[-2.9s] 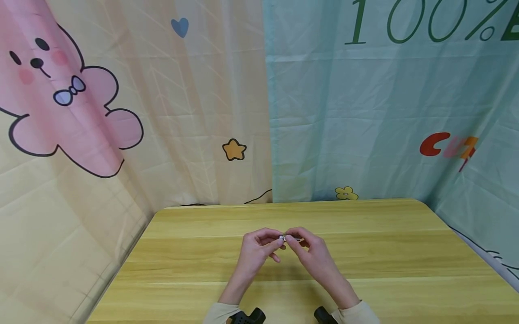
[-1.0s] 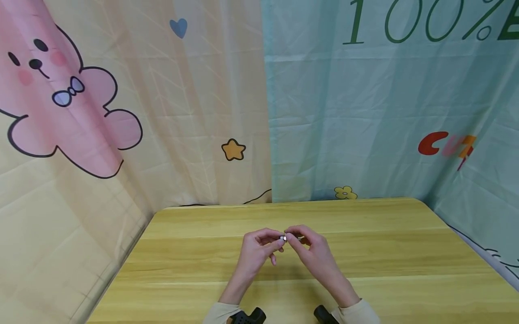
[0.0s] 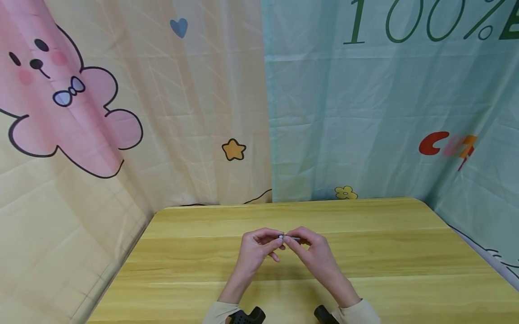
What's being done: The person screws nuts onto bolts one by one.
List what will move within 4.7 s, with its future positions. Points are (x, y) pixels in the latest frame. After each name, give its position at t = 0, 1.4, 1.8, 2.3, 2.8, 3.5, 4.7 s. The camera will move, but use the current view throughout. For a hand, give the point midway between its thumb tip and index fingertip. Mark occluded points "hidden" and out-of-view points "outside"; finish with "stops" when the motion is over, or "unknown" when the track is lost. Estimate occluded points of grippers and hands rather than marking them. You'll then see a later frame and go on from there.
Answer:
silver metal bolt: (289, 238) (289, 237) (285, 235) (285, 235) (284, 237) (286, 245) (291, 259)
silver hex nut: (284, 238) (282, 236) (279, 234) (279, 235) (278, 237) (281, 245) (285, 259)
left hand: (282, 239) (281, 238) (278, 237) (278, 237) (277, 239) (279, 249) (284, 263)
right hand: (283, 240) (282, 240) (286, 236) (287, 236) (286, 239) (289, 249) (294, 263)

